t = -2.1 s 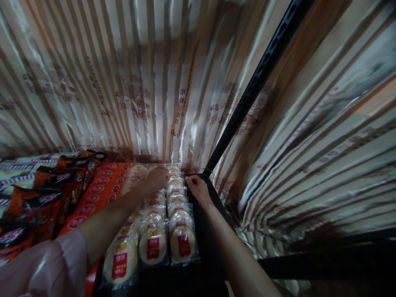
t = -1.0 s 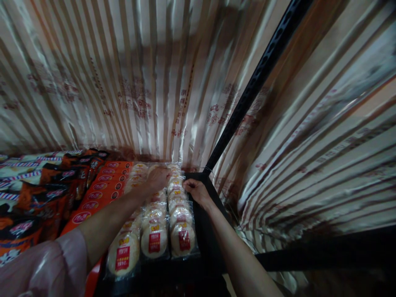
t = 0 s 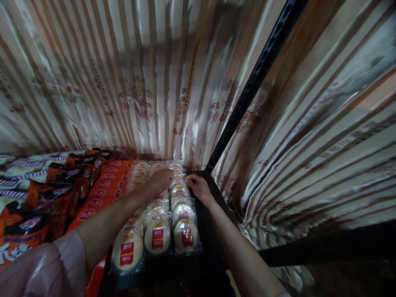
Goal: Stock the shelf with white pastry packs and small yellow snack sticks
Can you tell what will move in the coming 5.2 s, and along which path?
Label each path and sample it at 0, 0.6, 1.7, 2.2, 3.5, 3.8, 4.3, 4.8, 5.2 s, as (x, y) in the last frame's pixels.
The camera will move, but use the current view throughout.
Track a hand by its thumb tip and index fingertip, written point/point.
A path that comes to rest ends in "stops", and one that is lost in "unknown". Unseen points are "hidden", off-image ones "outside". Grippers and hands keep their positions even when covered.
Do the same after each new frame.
left hand: (170, 179)/(172, 182) (171, 177)/(172, 180) (171, 176)/(171, 180) (170, 177)/(172, 181) (171, 186)/(170, 189) stops
right hand: (185, 180)/(185, 181) (185, 179)/(184, 180) (187, 193)/(186, 194) (188, 191)/(186, 193) (189, 187)/(187, 188) (189, 187)/(187, 188) (189, 187)/(187, 188) (189, 187)/(190, 188) (191, 193)/(192, 199)

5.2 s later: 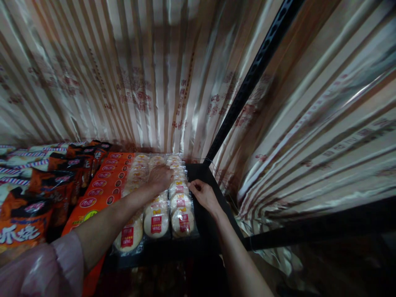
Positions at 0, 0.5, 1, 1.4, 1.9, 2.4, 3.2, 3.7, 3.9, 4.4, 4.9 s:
left hand: (172, 176)/(170, 179) (172, 176)/(170, 179) (172, 176)/(171, 179) (172, 176)/(171, 179) (172, 179)/(171, 182) (171, 184)/(169, 185) stops
right hand: (189, 184)/(190, 190) (187, 188)/(188, 190) (188, 186)/(189, 189) (188, 186)/(189, 189) (189, 186)/(189, 188) (189, 186)/(189, 188) (189, 184)/(189, 186) (194, 190)/(196, 193) (192, 198)/(195, 200) (190, 203)/(193, 206) (190, 198)/(192, 201)

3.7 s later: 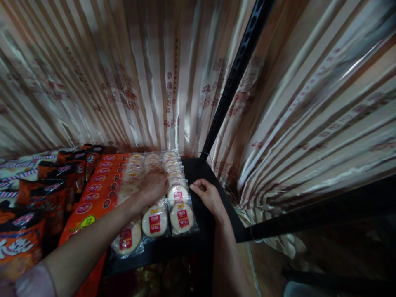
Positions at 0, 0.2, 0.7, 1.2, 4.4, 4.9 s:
left hand: (166, 180)/(165, 181) (166, 180)/(165, 181) (166, 180)/(165, 181) (166, 180)/(166, 181) (174, 222)/(171, 204) (172, 222)/(171, 204)
right hand: (190, 185)/(193, 188) (189, 193)/(192, 195) (188, 198)/(191, 200) (187, 193)/(190, 196) unknown

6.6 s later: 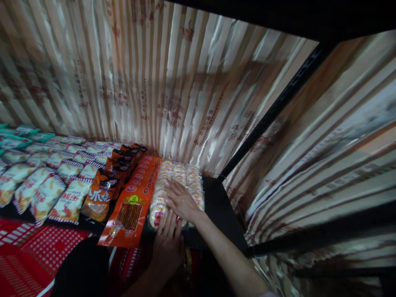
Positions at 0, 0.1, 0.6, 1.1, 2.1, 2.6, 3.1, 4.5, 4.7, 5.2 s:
left hand: (179, 234)/(182, 219) (171, 235)/(172, 218) (161, 235)/(163, 218) (161, 232)/(163, 217) (176, 221)/(175, 207) (177, 224)/(176, 210) (170, 220)/(171, 202) (132, 212)/(136, 199) stops
right hand: (166, 201)/(164, 188) (161, 204)/(160, 190) (157, 203)/(155, 191) (160, 199)/(159, 186) (166, 191)/(166, 180) (162, 192)/(163, 182) (164, 185)/(165, 175) (131, 218)/(136, 204) (129, 216)/(136, 202) (130, 212)/(136, 198)

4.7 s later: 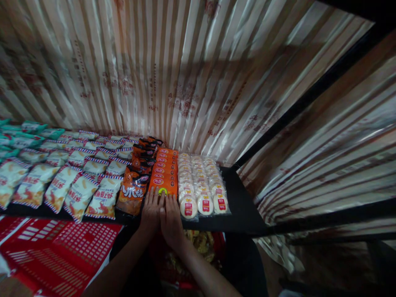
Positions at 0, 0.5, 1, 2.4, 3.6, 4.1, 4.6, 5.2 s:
right hand: (163, 210)/(165, 196) (162, 206)/(164, 193) (161, 205)/(164, 192) (160, 203)/(164, 191) (158, 198)/(161, 187) (159, 197)/(162, 187) (158, 197)/(162, 186) (158, 205)/(161, 191)

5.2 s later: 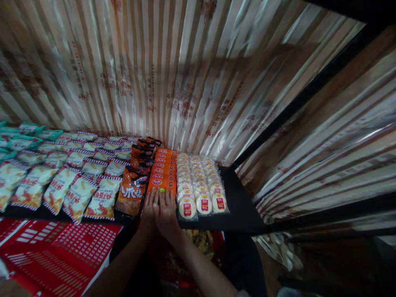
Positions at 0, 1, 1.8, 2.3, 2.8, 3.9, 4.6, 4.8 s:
left hand: (158, 206)/(164, 192) (160, 207)/(165, 193) (161, 203)/(163, 190) (158, 198)/(161, 190) (160, 195)/(161, 191) (192, 218)/(197, 207) (200, 217)/(203, 202) (201, 217)/(201, 203)
right hand: (157, 205)/(160, 191) (156, 208)/(160, 194) (157, 210)/(160, 196) (161, 211)/(162, 197) (158, 215)/(161, 199) (202, 204)/(201, 192) (193, 188)/(190, 178) (188, 185)/(186, 175)

